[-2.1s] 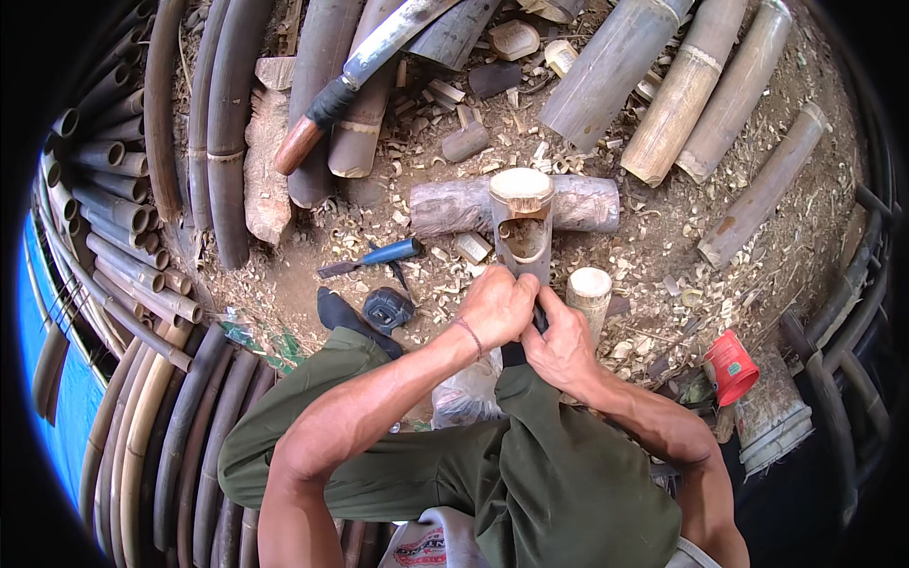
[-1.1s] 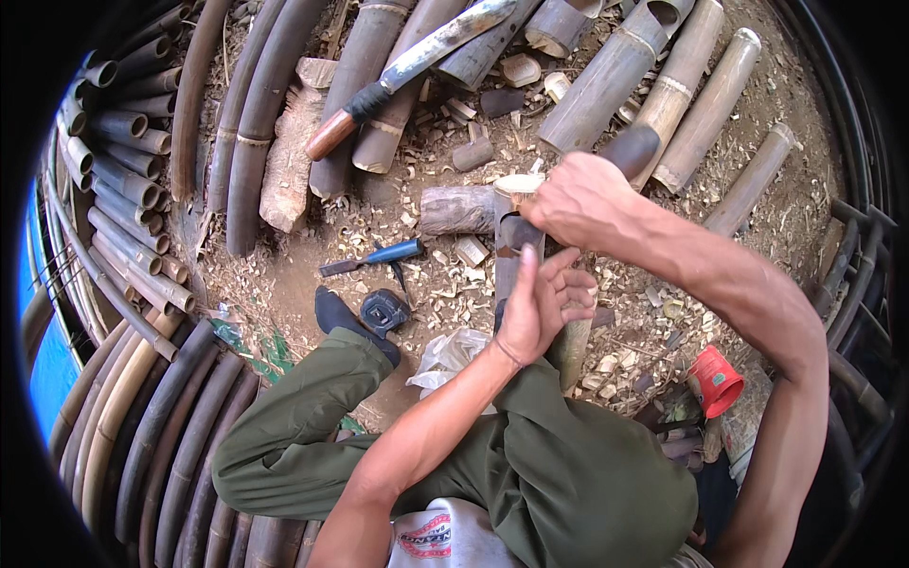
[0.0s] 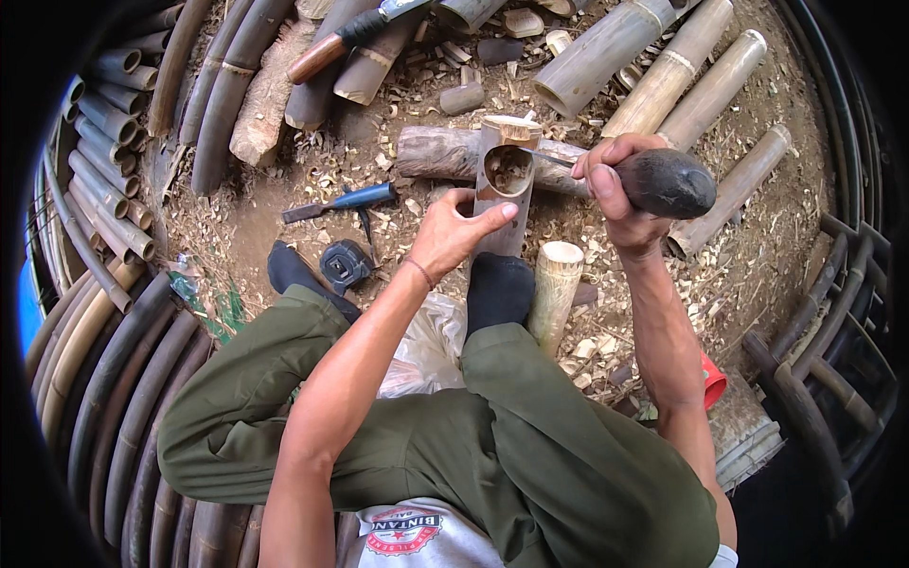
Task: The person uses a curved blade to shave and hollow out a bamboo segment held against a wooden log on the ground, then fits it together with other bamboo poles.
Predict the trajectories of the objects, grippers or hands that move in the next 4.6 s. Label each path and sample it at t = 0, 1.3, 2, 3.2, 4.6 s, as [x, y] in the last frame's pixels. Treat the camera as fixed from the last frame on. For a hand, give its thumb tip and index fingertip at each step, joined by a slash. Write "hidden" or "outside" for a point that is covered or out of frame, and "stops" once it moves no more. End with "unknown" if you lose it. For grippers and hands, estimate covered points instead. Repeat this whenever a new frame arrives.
curved knife with dark wooden handle: [618, 173] [537, 292] [549, 277] [528, 259] [632, 249]
machete with orange-brown handle: [391, 11] [391, 11] [391, 11] [391, 11] [413, 2]
left hand: [515, 212]/[471, 198] [514, 216]/[509, 190] [541, 204]/[503, 195] [518, 194]/[499, 195] [336, 72]/[323, 40]
right hand: [585, 169]/[599, 159] [513, 332]/[510, 305] [531, 305]/[526, 292] [514, 291]/[508, 282] [631, 270]/[647, 231]

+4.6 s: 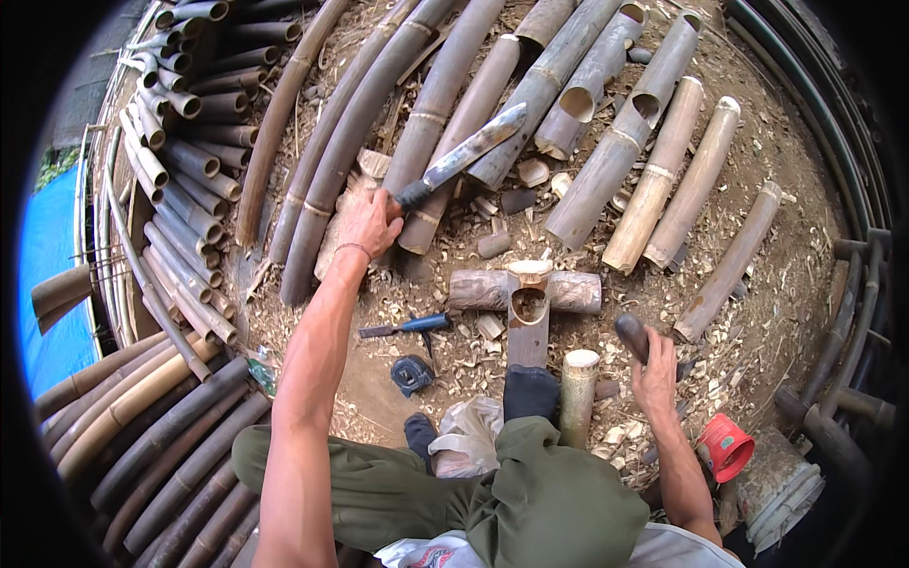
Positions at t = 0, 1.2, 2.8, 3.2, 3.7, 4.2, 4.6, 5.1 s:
curved knife with dark wooden handle: [639, 345] [622, 380] [622, 380] [623, 379] [624, 378] [705, 384] [649, 339] [567, 339]
brown bamboo pole with bevelled end: [462, 131] [453, 234] outside [516, 473] [401, 228] [400, 276] stops
machete with orange-brown handle: [447, 166] [493, 222] stops
left hand: [398, 225]/[384, 196] [405, 234]/[407, 244] outside outside [464, 122]/[406, 89] [468, 308]/[460, 282] [569, 392]/[559, 361] [566, 320]/[565, 353]
right hand: [641, 363]/[650, 328] [442, 360]/[450, 310] outside [648, 526]/[704, 486] [614, 376]/[641, 348] [711, 396]/[717, 357] [632, 377]/[640, 336] [570, 364]/[576, 345]

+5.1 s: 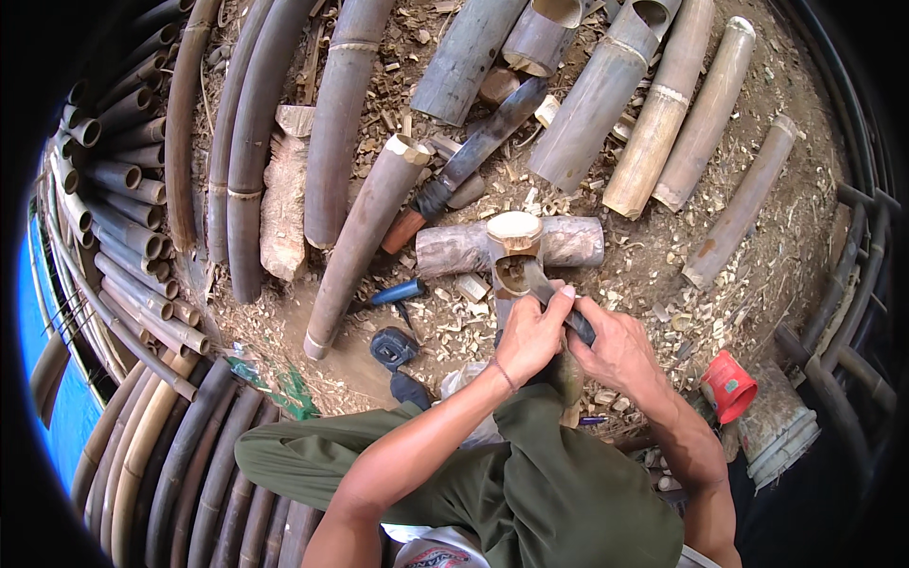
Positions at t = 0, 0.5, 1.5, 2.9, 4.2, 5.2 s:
curved knife with dark wooden handle: [571, 315] [584, 292] [574, 285] [568, 323] [470, 297] [464, 341]
left hand: [567, 287]/[566, 319] [545, 274]/[560, 266] [536, 271]/[560, 265] [519, 328]/[550, 319] [425, 318]/[417, 292] [410, 366]/[431, 329]
right hand: [575, 337]/[579, 312] [582, 314]/[581, 294] [582, 304]/[579, 286] [560, 314]/[570, 298] [508, 272]/[481, 270] [496, 326]/[473, 320]

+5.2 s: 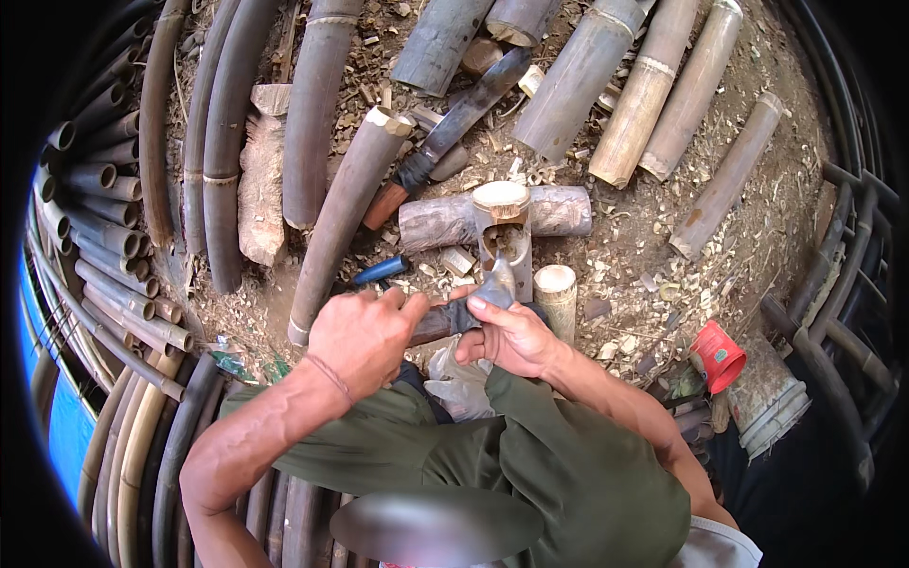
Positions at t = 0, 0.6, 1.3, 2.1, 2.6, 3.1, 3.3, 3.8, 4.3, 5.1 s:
curved knife with dark wooden handle: [452, 317] [530, 307] [476, 325] [460, 319] [468, 322] [539, 310] [589, 302] [577, 291] [579, 297] [575, 291]
left hand: [397, 347]/[416, 307] [527, 365]/[508, 323] [456, 361]/[454, 343] [422, 348]/[428, 320] [435, 355]/[436, 327] [553, 361]/[537, 314] [594, 380]/[586, 303] [538, 274]/[566, 267] [539, 267]/[568, 265] [536, 261]/[570, 270]
right hand: [483, 300]/[458, 296] [521, 295]/[517, 299] [488, 304]/[479, 311] [485, 304]/[469, 303] [489, 304]/[475, 303] [527, 299]/[529, 293] [563, 337]/[573, 282] [584, 306]/[572, 269] [581, 317]/[569, 283] [583, 309]/[570, 276]

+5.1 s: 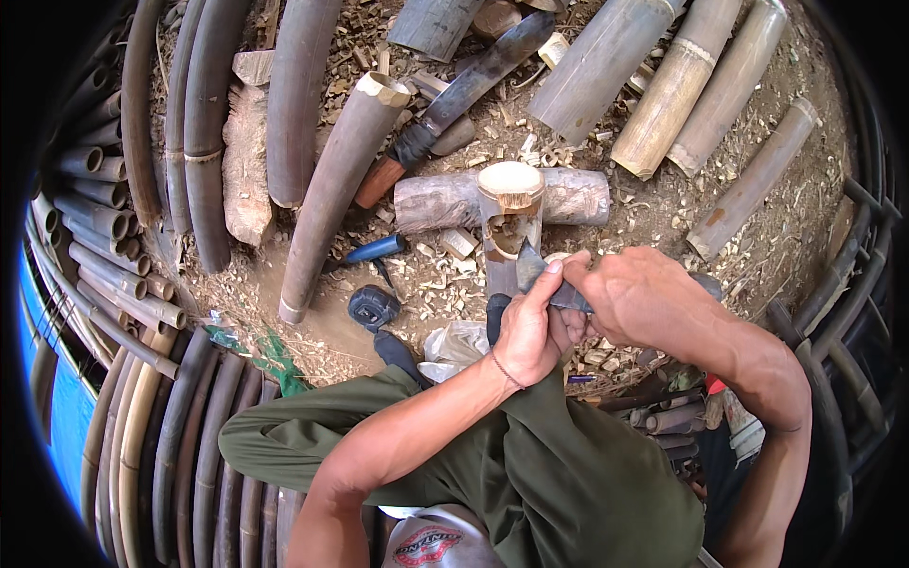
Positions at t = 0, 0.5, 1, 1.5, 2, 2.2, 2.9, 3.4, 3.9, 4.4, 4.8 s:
curved knife with dark wooden handle: [589, 293] [521, 315] [556, 290] [590, 229] [554, 155] [563, 257] [612, 345] [639, 260] [650, 254] [650, 268] [548, 358]
left hand: [550, 255]/[585, 267] [513, 267]/[501, 304] [545, 253]/[546, 296] [517, 223]/[540, 264] [490, 213]/[520, 250] [524, 265]/[551, 280] [607, 384]/[580, 334] [544, 255]/[493, 225] [542, 250]/[504, 219] [537, 259]/[515, 221] [530, 268]/[516, 226]
right hand: [596, 314]/[586, 276] [503, 325]/[509, 288] [558, 310]/[554, 267] [571, 258]/[571, 237] [526, 219]/[535, 208] [553, 254]/[566, 241] [619, 328]/[619, 300] [606, 252]/[625, 229] [651, 237]/[654, 229] [642, 256]/[649, 254] [528, 382]/[525, 364]

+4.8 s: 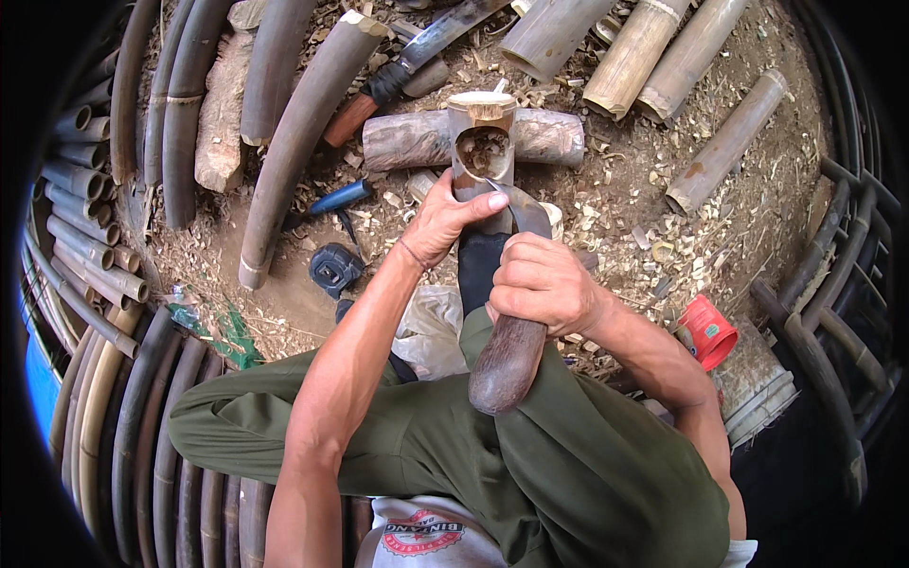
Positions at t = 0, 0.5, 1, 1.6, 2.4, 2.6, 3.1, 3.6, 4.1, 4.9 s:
curved knife with dark wooden handle: [527, 291] [535, 262] [547, 271] [499, 251] [576, 117] [541, 102] [796, 536] [630, 526] [602, 560] hidden
brown bamboo pole with bevelled end: [295, 139] [295, 139] [295, 139] [295, 139] [295, 139] [295, 139] [293, 135] [207, 74] hidden outside
left hand: [502, 198]/[487, 171] [521, 187]/[485, 172] [497, 200]/[475, 173] [496, 181]/[485, 178] [508, 153]/[464, 172] [502, 156]/[461, 177] [327, 126]/[292, 85] [308, 11]/outside unknown
right hand: [505, 322]/[501, 297] [525, 298]/[514, 282] [530, 302]/[520, 282] [510, 290]/[503, 280] [544, 96]/[553, 99] [516, 82]/[526, 86] [629, 198]/[648, 170] [588, 257]/[621, 236] [559, 297]/[595, 280] outside/[771, 515]

